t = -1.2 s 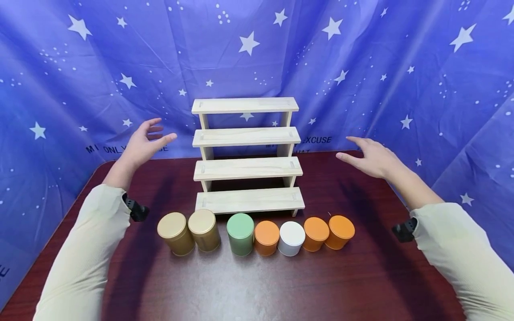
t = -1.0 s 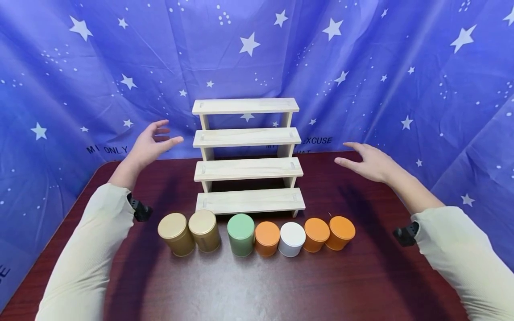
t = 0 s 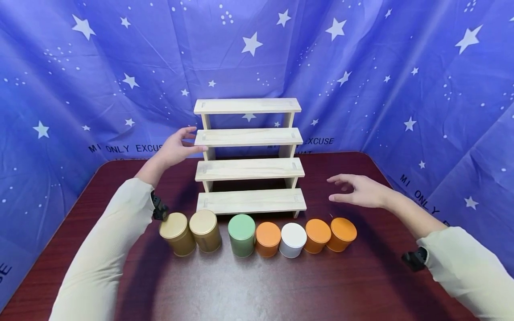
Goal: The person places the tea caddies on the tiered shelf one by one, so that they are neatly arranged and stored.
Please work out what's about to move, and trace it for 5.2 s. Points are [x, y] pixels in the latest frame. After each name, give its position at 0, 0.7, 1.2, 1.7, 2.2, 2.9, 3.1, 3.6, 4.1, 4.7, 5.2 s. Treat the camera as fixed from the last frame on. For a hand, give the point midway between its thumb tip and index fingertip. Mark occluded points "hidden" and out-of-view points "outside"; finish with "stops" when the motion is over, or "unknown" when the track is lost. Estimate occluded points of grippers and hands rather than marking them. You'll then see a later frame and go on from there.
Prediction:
orange tea caddy: [341, 235] [341, 235] [341, 235] [341, 235] [341, 235] [341, 235] [341, 235] [341, 235] [340, 233] [341, 232] [343, 217]
right hand: [333, 190] [319, 207] [308, 212] [293, 219] [299, 221] [330, 222] [335, 226] [339, 234] [339, 234] [340, 234] [345, 219]

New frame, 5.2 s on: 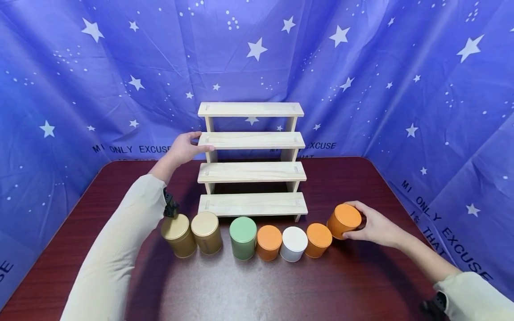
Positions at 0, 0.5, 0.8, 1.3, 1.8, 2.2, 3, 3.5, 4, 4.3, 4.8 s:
orange tea caddy: [345, 221] [342, 205] [337, 195] [322, 179] [301, 166] [290, 164] [270, 155] [264, 152] [256, 146] [251, 145] [247, 143]
right hand: [347, 223] [344, 205] [341, 195] [325, 179] [305, 164] [292, 161] [272, 152] [265, 149] [257, 143] [252, 142] [249, 139]

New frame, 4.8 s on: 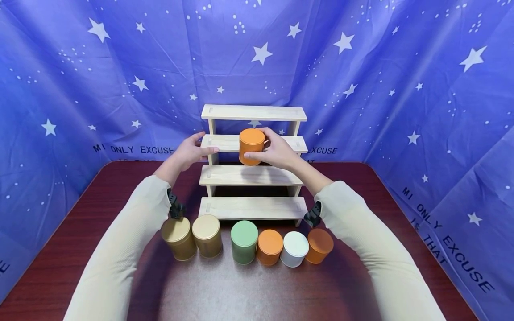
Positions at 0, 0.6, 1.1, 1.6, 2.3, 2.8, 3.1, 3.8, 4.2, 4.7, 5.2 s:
orange tea caddy: [251, 146] [243, 137] [233, 131] stops
right hand: [252, 142] [241, 132] [232, 127] [233, 126] [233, 124] [235, 125] [234, 126] [237, 128] [242, 127] [249, 127] [250, 132]

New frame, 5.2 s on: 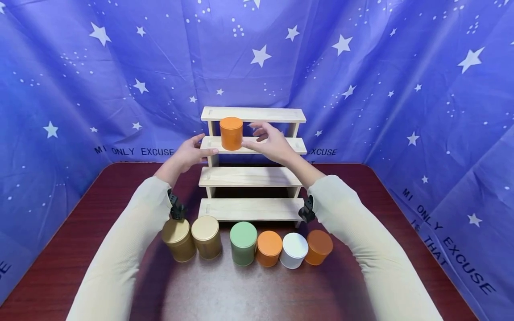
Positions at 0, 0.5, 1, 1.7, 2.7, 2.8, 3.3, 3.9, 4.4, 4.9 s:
right hand: [249, 133] [254, 139] [263, 148] [277, 161] [298, 197] [300, 202] [306, 217] [315, 232] [322, 240] [324, 247]

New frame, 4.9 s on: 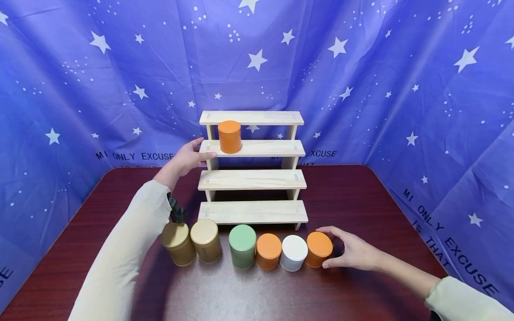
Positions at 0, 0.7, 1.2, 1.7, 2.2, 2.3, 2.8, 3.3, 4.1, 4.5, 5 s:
orange tea caddy: [318, 250] [318, 249] [318, 250] [323, 243] [325, 234] [325, 233] [325, 224] [321, 217] [317, 201] [313, 191] [308, 178]
right hand: [323, 249] [319, 250] [320, 251] [326, 244] [328, 234] [328, 232] [329, 224] [326, 216] [320, 200] [317, 189] [311, 176]

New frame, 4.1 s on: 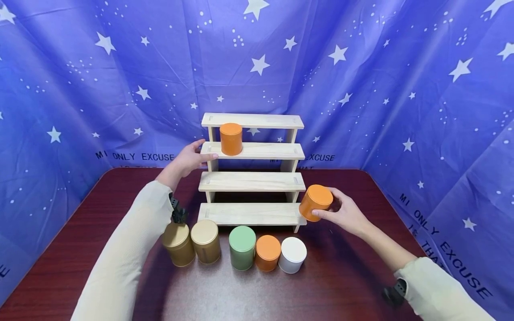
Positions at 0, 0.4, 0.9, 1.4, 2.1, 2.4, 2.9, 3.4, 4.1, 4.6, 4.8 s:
orange tea caddy: [316, 203] [313, 193] [308, 181] [299, 178] [290, 169] [285, 165] [278, 156] [270, 149] [264, 144] [263, 139] [262, 139]
right hand: [320, 202] [317, 191] [311, 179] [301, 175] [292, 167] [287, 163] [281, 154] [272, 147] [266, 140] [264, 135] [264, 135]

